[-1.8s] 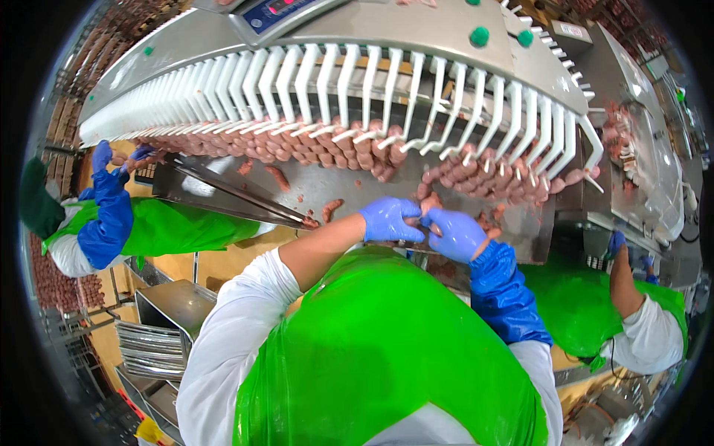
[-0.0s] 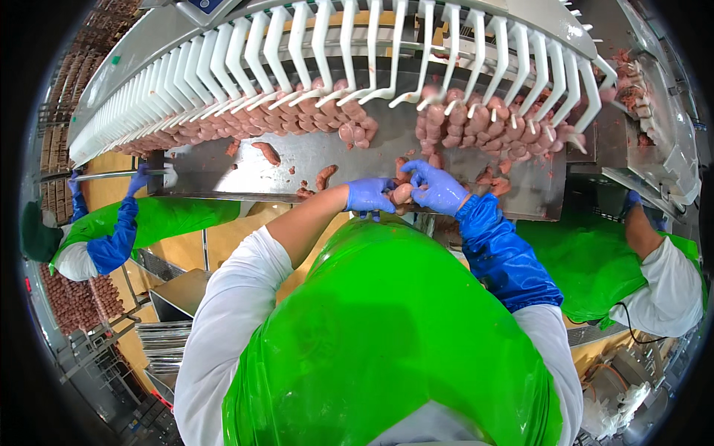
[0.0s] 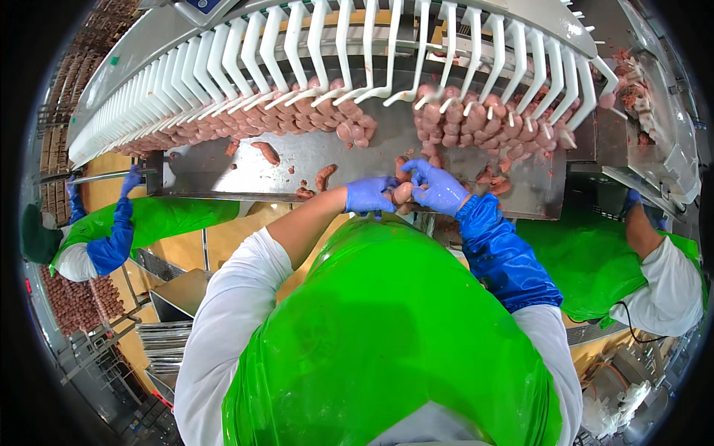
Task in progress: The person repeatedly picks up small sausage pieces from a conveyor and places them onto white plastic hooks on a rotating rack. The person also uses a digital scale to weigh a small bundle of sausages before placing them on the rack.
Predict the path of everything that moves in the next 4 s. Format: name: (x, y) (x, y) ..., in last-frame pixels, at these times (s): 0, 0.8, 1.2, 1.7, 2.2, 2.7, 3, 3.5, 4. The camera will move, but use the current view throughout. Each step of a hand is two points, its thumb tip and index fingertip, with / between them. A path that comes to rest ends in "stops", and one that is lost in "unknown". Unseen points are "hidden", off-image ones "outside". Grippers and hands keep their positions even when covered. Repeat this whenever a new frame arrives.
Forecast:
short string of pink sausages: (402, 193) (425, 175) (405, 175) (369, 175) (364, 181) (358, 183) (398, 172) (415, 184) (410, 184)
left hand: (400, 207)/(405, 189) (406, 179)/(423, 144) (397, 181)/(405, 192) (352, 171)/(359, 142) (405, 187)/(402, 202) (419, 177)/(419, 188) (414, 182)/(409, 162) (341, 172)/(340, 158) (351, 195)/(352, 173)
right hand: (414, 193)/(406, 167) (429, 195)/(421, 191) (423, 194)/(415, 185) (397, 195)/(398, 190) (404, 181)/(408, 174) (433, 170)/(430, 159) (412, 173)/(409, 172) (461, 166)/(459, 158) (433, 199)/(435, 188)

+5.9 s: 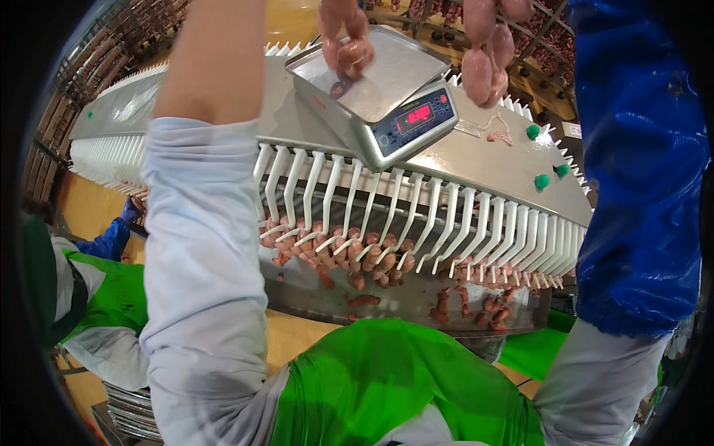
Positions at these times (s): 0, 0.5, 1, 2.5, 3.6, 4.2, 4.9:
short string of pink sausages: hidden (384, 50) (532, 173) hidden hidden hidden hidden
small bundle of pink sausage links: (346, 42) (401, 84) (505, 198) (400, 254) (420, 287) (433, 299) (424, 284)
long chain of pink sausage links: hidden hidden hidden (450, 262) (450, 262) (450, 262) (428, 277)

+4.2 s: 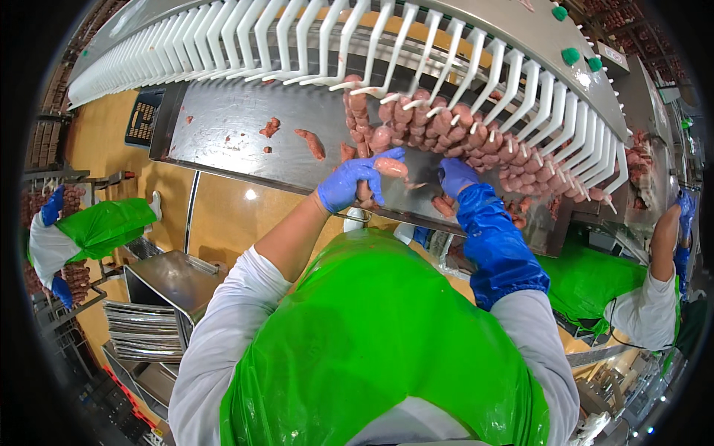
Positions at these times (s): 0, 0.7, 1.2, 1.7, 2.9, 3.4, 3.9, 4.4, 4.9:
small bundle of pink sausage links: (366, 145) (357, 125) (359, 131) (346, 111) stops
long chain of pink sausage links: (411, 125) (386, 137) (385, 136) (441, 145) (420, 156) (414, 151) (419, 141) (488, 144) (477, 168)
left hand: (382, 182)/(386, 186) (379, 169)/(368, 155) (369, 190)/(360, 173) (429, 145)/(426, 144) (437, 153)/(435, 161) (426, 146)/(433, 151) (427, 143)/(428, 139) (449, 172)/(429, 173) (459, 208)/(469, 200)
right hand: (439, 174)/(438, 162) (384, 167)/(384, 158) (383, 163)/(376, 155) (430, 158)/(431, 152) (434, 189)/(424, 183) (442, 205)/(435, 192) (439, 196)/(430, 177) (482, 161)/(492, 155) (463, 213)/(459, 215)

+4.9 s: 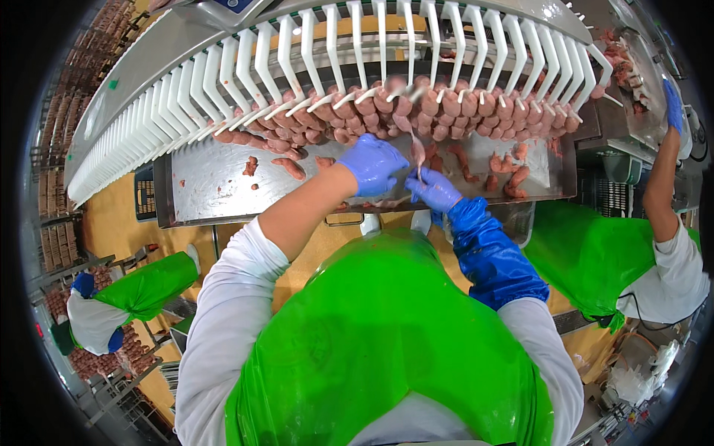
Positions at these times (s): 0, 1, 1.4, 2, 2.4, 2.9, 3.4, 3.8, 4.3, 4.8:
long chain of pink sausage links: (411, 134) (383, 124) (410, 126) (465, 184) (450, 170) (404, 150) (400, 166) (395, 173) (361, 141) (353, 115)
left hand: (388, 181)/(400, 169) (402, 162)/(391, 171) (415, 154)/(407, 126) (392, 205)/(388, 193) (404, 168)/(411, 167) (402, 177)/(409, 174) (396, 177)/(401, 185) (396, 174)/(402, 174) (348, 170)/(350, 165) (367, 170)/(367, 147)
right hand: (406, 184)/(408, 187) (470, 174)/(473, 148) (395, 171)/(385, 160) (615, 173)/(610, 168) (527, 185)/(520, 184) (398, 165)/(405, 145) (424, 171)/(409, 148) (412, 161)/(397, 137) (363, 121)/(348, 103) (388, 120)/(393, 107)

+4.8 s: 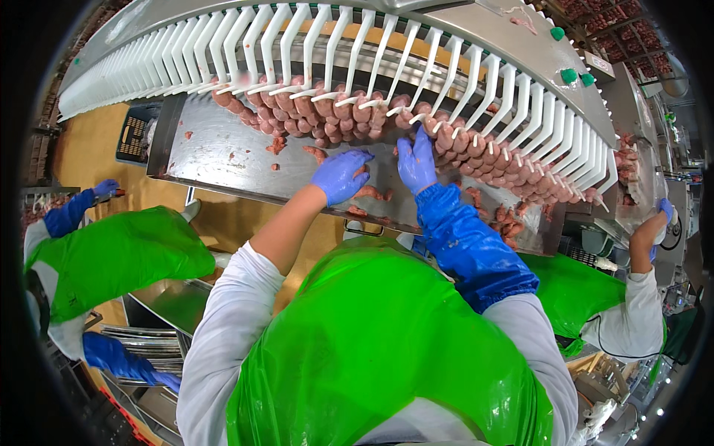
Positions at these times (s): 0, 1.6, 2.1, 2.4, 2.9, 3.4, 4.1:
long chain of pink sausage links: (448, 143) (467, 193) (436, 169) (407, 160) (409, 166) (409, 168) (426, 179)
left hand: (366, 176)/(371, 155) (425, 191)/(427, 167) (445, 177)/(443, 189) (402, 174)/(402, 189) (407, 183)/(397, 179) (418, 213)/(404, 203) (402, 209)/(393, 204)
right hand: (401, 137)/(409, 126) (471, 205)/(465, 190) (471, 181)/(471, 169) (447, 180)/(442, 164) (408, 169)/(399, 155) (423, 169)/(399, 173) (427, 164)/(412, 170)

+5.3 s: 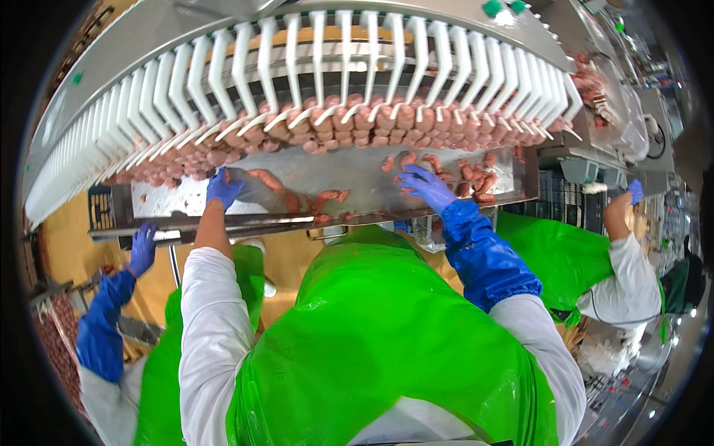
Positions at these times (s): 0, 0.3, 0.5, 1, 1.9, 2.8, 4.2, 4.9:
strand of pink sausage links: hidden (502, 132) (489, 130) (497, 130) (458, 171) (479, 194) (448, 176) (453, 174)
broken sausage piece: (267, 178) (319, 180) (321, 178) (327, 175) (327, 175) (327, 175) (327, 175) hidden
left hand: (236, 184)/(226, 175) (326, 190)/(320, 180) (359, 183)/(352, 167) (464, 193)/(466, 165) (467, 207)/(457, 210) (490, 198)/(481, 213) (467, 188)/(461, 202) (450, 181)/(448, 195)
right hand: (406, 176)/(401, 166) (494, 149)/(499, 141) (478, 140)/(485, 136) (496, 147)/(490, 153) (471, 158)/(471, 155) (479, 188)/(478, 185) (482, 159)/(481, 153) (450, 181)/(444, 168)

